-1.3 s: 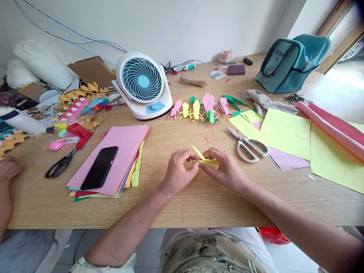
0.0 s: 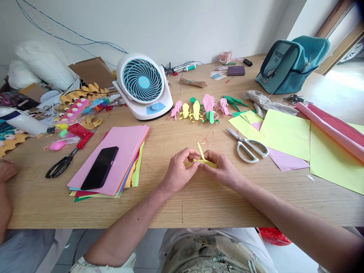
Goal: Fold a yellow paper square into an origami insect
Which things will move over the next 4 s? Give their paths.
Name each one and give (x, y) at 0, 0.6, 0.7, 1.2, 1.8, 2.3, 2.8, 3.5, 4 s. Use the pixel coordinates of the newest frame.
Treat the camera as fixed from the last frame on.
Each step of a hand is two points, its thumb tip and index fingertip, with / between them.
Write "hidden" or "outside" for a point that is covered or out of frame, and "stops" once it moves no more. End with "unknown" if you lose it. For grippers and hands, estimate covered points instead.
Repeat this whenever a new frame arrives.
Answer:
left hand: (198, 162)/(200, 157) (193, 156)/(197, 155) (193, 158)/(199, 157) (196, 158)/(198, 159) (195, 158)/(194, 157) (197, 159)/(197, 151) (197, 158)/(194, 146) (199, 157)/(196, 157) (200, 159)/(193, 165)
right hand: (199, 165)/(203, 165) (201, 159)/(200, 163) (202, 159)/(199, 161) (201, 160)/(196, 159) (200, 165)/(196, 160) (197, 165)/(202, 167) (197, 166)/(201, 165) (202, 158)/(202, 159) (203, 155)/(204, 159)

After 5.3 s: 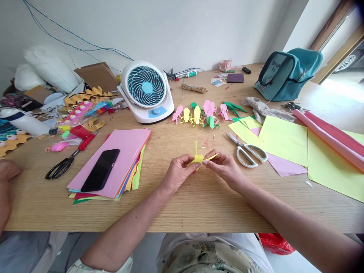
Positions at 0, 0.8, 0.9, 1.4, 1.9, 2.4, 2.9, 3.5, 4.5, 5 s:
yellow folded origami paper: (198, 159) (197, 160) (197, 160) (198, 160) (197, 160) (196, 160) (195, 160) (197, 159) (200, 166) (201, 165)
left hand: (203, 164)/(201, 162) (201, 164)/(202, 162) (201, 164)/(202, 162) (198, 164)/(200, 163) (200, 163)/(200, 163) (198, 164)/(199, 165) (196, 165)/(195, 168) (199, 164)/(200, 166) (203, 170)/(206, 171) (204, 166)/(206, 169)
right hand: (203, 162)/(206, 163) (206, 163)/(207, 165) (205, 164)/(207, 167) (203, 164)/(209, 172) (204, 163)/(206, 167) (203, 162)/(205, 166) (200, 163)/(202, 165) (204, 161)/(204, 166) (206, 168)/(202, 170) (209, 169)/(203, 171)

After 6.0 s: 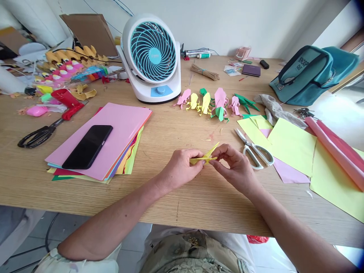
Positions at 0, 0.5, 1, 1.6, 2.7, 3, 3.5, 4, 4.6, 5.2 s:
left hand: (204, 162)/(209, 163) (202, 161)/(208, 161) (202, 162)/(206, 164) (203, 161)/(205, 163) (201, 159)/(201, 161) (202, 159)/(201, 162) (206, 160)/(205, 163) (203, 161)/(208, 162) (205, 161)/(209, 161) (209, 156)/(208, 159)

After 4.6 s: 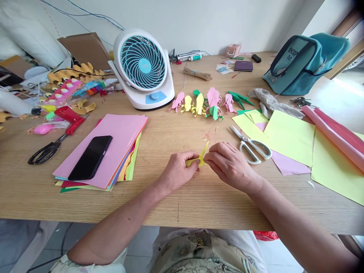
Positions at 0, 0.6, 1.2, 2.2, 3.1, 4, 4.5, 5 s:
left hand: (201, 161)/(205, 161) (204, 156)/(204, 159) (206, 159)/(208, 158) (201, 160)/(204, 159) (199, 161)/(201, 164) (199, 161)/(198, 164) (198, 161)/(198, 164) (201, 162)/(203, 162)
right hand: (208, 161)/(206, 162) (209, 155)/(210, 153) (208, 154)/(209, 157) (208, 161)/(205, 161) (206, 159)/(207, 161) (206, 158)/(208, 157) (203, 159)/(208, 162) (210, 159)/(204, 157)

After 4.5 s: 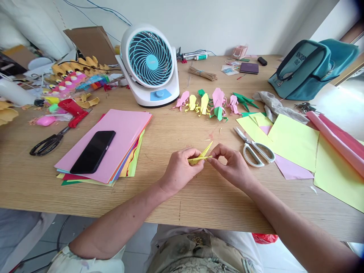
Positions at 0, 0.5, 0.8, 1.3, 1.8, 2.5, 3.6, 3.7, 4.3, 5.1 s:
left hand: (202, 161)/(201, 164) (205, 161)/(206, 162) (205, 162)/(207, 163) (207, 162)/(210, 163) (206, 152)/(205, 153) (209, 156)/(205, 154) stops
right hand: (207, 158)/(212, 162) (215, 159)/(209, 157) (213, 162)/(206, 162) (213, 159)/(211, 161) (210, 155)/(215, 160) (213, 151)/(216, 161) (210, 155)/(210, 158) (210, 156)/(210, 157) (209, 158)/(216, 158) (208, 158)/(210, 156)

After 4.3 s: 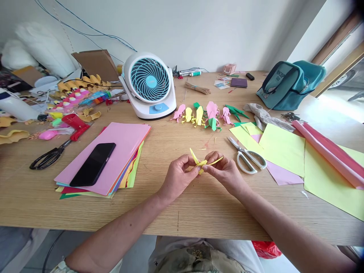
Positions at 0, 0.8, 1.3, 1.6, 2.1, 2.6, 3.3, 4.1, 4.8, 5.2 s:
left hand: (205, 168)/(201, 167) (204, 166)/(200, 165) (204, 167)/(198, 164) (204, 167)/(202, 160) (203, 166)/(202, 167) stops
right hand: (204, 167)/(210, 166) (203, 167)/(205, 165) (206, 161)/(206, 170) (207, 162)/(206, 168) (205, 164)/(209, 170) (203, 167)/(205, 166) (203, 165)/(206, 168) (206, 160)/(205, 159) (211, 157)/(207, 159) (205, 171)/(197, 161)

